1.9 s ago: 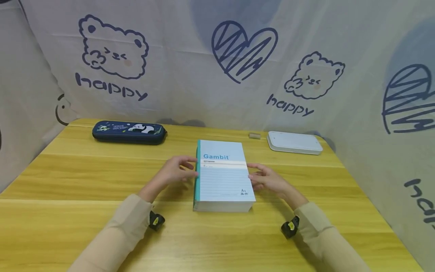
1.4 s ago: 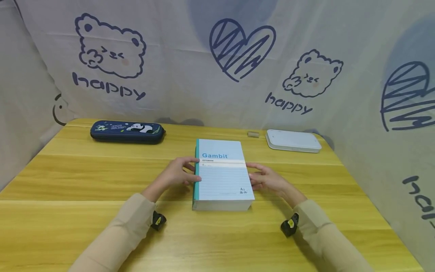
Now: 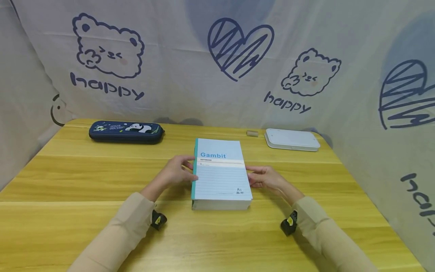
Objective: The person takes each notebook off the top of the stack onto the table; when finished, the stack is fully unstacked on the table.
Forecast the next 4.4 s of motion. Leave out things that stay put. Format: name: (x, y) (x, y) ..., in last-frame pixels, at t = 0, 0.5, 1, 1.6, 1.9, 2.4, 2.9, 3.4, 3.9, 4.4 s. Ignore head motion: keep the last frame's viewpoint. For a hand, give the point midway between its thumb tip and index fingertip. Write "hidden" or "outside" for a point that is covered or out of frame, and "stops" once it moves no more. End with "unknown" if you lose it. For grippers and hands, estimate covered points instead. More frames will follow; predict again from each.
light blue Gambit notebook: (220, 168) (217, 168) (207, 166) (199, 166) (193, 166) (179, 163) (164, 163) (161, 170) (162, 174) (166, 175)
left hand: (196, 166) (193, 167) (185, 159) (179, 165) (173, 166) (158, 164) (144, 165) (143, 170) (145, 172) (149, 171)

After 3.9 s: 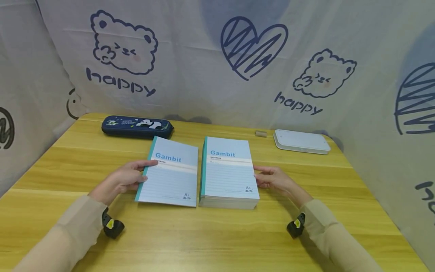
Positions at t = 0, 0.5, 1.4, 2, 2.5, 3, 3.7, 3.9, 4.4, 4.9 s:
left hand: (155, 167) (158, 167) (158, 158) (172, 154) (187, 154) (202, 161) (210, 164) (210, 164) (209, 164) (206, 164)

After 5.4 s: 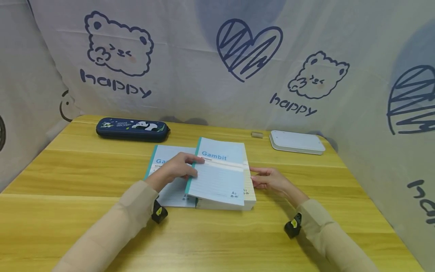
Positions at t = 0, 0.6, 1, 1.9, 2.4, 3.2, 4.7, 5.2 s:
light blue Gambit notebook: (218, 170) (213, 172) (212, 170) (202, 168) (190, 162) (153, 152) hidden (113, 168)
left hand: (201, 167) (201, 167) (200, 168) (189, 161) (177, 157) (140, 151) unknown

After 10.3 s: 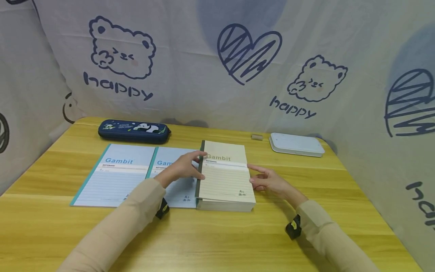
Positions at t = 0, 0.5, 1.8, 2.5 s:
cream Gambit notebook: (224, 171) (223, 170) (203, 165) (181, 157)
left hand: (205, 164) (204, 165) (188, 160) (167, 152)

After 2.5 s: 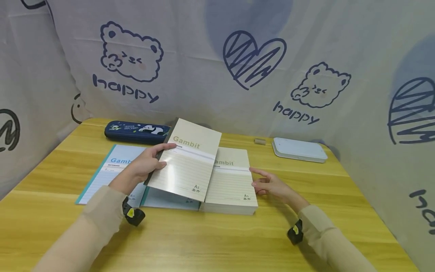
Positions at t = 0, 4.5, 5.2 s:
cream Gambit notebook: (185, 159) (62, 173) (62, 173)
left hand: (172, 154) (43, 162) (84, 139)

